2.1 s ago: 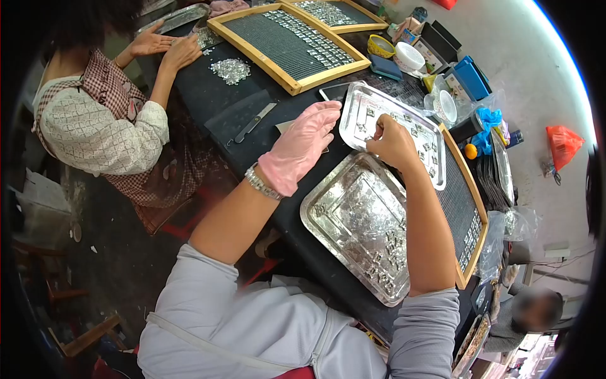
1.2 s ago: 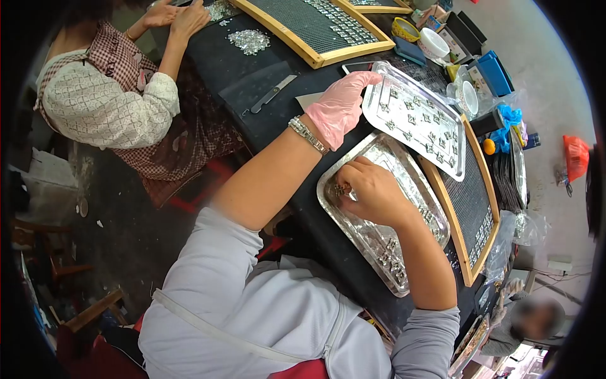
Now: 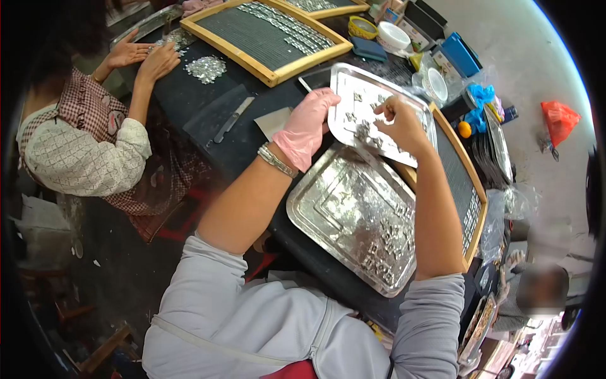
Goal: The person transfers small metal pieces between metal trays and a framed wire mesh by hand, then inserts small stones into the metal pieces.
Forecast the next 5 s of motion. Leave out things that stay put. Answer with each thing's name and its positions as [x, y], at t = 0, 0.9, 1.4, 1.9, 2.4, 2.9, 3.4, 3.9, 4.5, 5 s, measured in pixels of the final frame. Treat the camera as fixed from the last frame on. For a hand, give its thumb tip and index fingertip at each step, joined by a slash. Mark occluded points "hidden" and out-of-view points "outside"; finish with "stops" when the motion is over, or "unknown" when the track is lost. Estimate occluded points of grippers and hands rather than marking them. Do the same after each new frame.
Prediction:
bright silver metal tray: [381, 114] [386, 119] [385, 121] [384, 122] [382, 117] [384, 124] [387, 127] [387, 128] [392, 130] [395, 132]
small clover-shaped metal piece: [363, 131] [366, 140] [365, 141] [365, 141] [366, 144] [365, 145] [364, 146] [364, 146] [360, 145] [356, 144]
small clover-shaped metal piece: hidden [388, 220] [390, 213] [384, 213] [401, 147] hidden hidden hidden hidden hidden
small clover-shaped metal piece: hidden hidden hidden hidden [400, 208] [400, 208] [403, 210] [403, 211] [471, 214] [466, 228]
left hand: [335, 95]/[340, 91] [345, 112]/[349, 103] [348, 116]/[347, 104] [346, 117]/[345, 102] [347, 124]/[350, 107] stops
right hand: [377, 125]/[383, 114] [386, 226]/[395, 220] [392, 216]/[400, 209] [387, 220]/[396, 212] [400, 151]/[408, 142] [426, 174]/[433, 170] [402, 218]/[411, 206] [402, 215]/[407, 203] [468, 217]/[477, 209] [463, 231]/[471, 224]

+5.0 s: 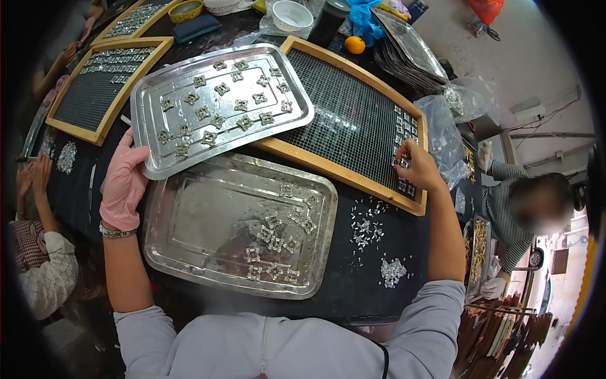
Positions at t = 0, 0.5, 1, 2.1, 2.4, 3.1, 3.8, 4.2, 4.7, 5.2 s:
bright silver metal tray: [220, 107] [215, 108] [209, 110] [201, 110] [200, 110] [214, 109] [214, 109] [212, 111] [211, 112] [216, 110]
small clover-shaped metal piece: [286, 190] [286, 190] [286, 190] [287, 191] [286, 193] [396, 163] [397, 173] hidden hidden hidden
right hand: [396, 167]/[403, 154] [397, 165]/[403, 154] [295, 197]/[295, 181] [296, 194]/[273, 184] [291, 195]/[273, 184] [393, 170]/[395, 148] [397, 177]/[400, 160] [352, 188]/[355, 171] [310, 205]/[317, 184] [311, 206]/[314, 184]

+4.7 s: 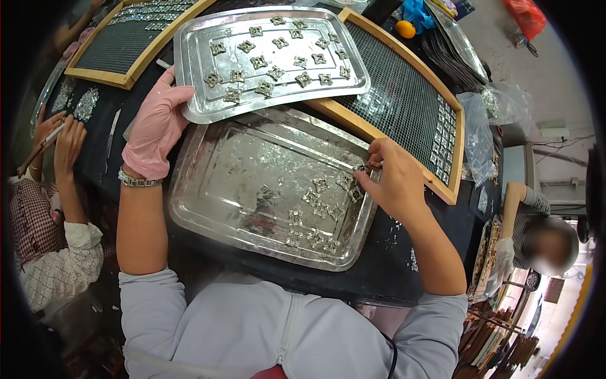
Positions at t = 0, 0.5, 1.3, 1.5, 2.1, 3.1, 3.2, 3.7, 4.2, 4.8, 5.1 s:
small clover-shaped metal piece: [363, 170] [362, 170] [426, 161] [438, 166] [436, 167] hidden hidden hidden hidden hidden hidden
small clover-shaped metal piece: hidden hidden [337, 182] [337, 182] [337, 182] [348, 179] [346, 179] [430, 146] [428, 158] stops
right hand: [361, 174]/[373, 153] [361, 175]/[369, 153] [432, 166]/[443, 151] [439, 170]/[449, 156] [438, 172]/[447, 156] [343, 185]/[351, 160] [342, 185]/[349, 162] [428, 148]/[443, 132] [428, 163]/[437, 145] stops

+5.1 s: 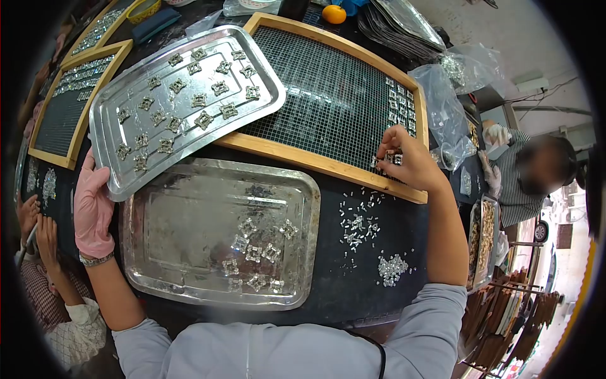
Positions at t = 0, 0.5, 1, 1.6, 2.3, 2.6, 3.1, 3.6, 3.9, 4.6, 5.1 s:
bright silver metal tray: [185, 106] [185, 106] [185, 106] [176, 111] [164, 117] [161, 119] [166, 114] [172, 110] [171, 110] [164, 117] [172, 113]
small clover-shaped metal piece: [289, 229] [289, 229] [289, 229] [289, 229] [291, 229] [291, 226] [326, 200] [383, 146] [382, 148] hidden hidden
right hand: [382, 163]/[387, 144] [381, 158]/[387, 141] [382, 156]/[386, 141] [370, 178]/[375, 165] [298, 235]/[275, 227] [295, 234]/[269, 221] [322, 212]/[308, 187] [383, 154]/[383, 125] [387, 153]/[385, 127] [378, 152]/[382, 141] [395, 146]/[387, 141]

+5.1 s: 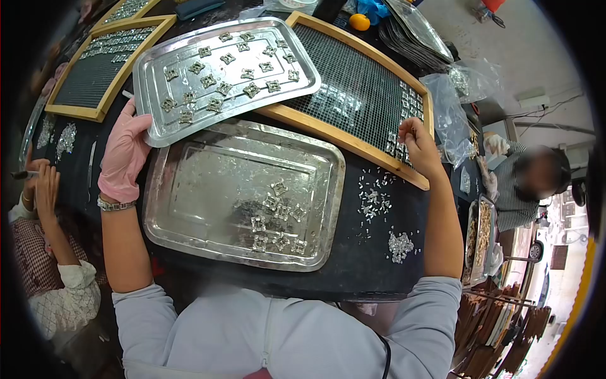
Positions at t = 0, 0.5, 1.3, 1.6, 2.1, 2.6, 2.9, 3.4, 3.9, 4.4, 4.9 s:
bright silver metal tray: [224, 78] [225, 78] [223, 77] [217, 80] [208, 85] [207, 84] [207, 84] [207, 84] [207, 83] [207, 83] [217, 79]
small clover-shaped metal piece: [298, 213] [298, 213] [298, 213] [298, 213] [298, 213] [305, 211] [308, 211] [309, 210] [307, 212] [303, 209] [307, 204]
right hand: [407, 135]/[400, 130] [403, 133]/[396, 127] [409, 130]/[404, 122] [353, 189]/[351, 169] [295, 225]/[298, 199] [306, 220]/[299, 199] [308, 218]/[299, 198] [310, 218]/[297, 197] [310, 219]/[298, 201] [306, 215]/[292, 198] [314, 207]/[303, 193]

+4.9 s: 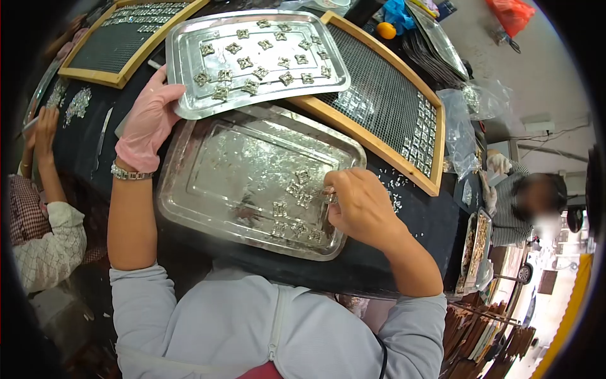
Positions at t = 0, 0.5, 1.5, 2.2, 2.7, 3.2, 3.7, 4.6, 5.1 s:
bright silver metal tray: [257, 62] [260, 58] [266, 60] [267, 60] [256, 59] [246, 57] [241, 59] [246, 54] [213, 60]
small clover-shaped metal piece: [221, 94] [219, 94] [218, 95] [219, 94] [221, 92] [221, 94] [221, 94] [221, 94] [174, 118]
small clover-shaped metal piece: [329, 194] [420, 131] [414, 131] [414, 130] hidden hidden hidden hidden hidden
left hand: [182, 84]/[189, 61] [185, 86]/[189, 59] [184, 86]/[188, 60] [186, 84]/[191, 60] [184, 82]/[188, 62] [184, 84]/[187, 62] [183, 85]/[185, 60] [184, 89]/[185, 60] [122, 124]/[128, 75]
right hand: [338, 198]/[331, 182] [418, 133]/[423, 112] [415, 132]/[419, 116] [417, 130]/[420, 114] [371, 160]/[372, 154] [313, 179]/[308, 167] [302, 175]/[302, 167] [369, 162]/[368, 163] [356, 205]/[359, 210]

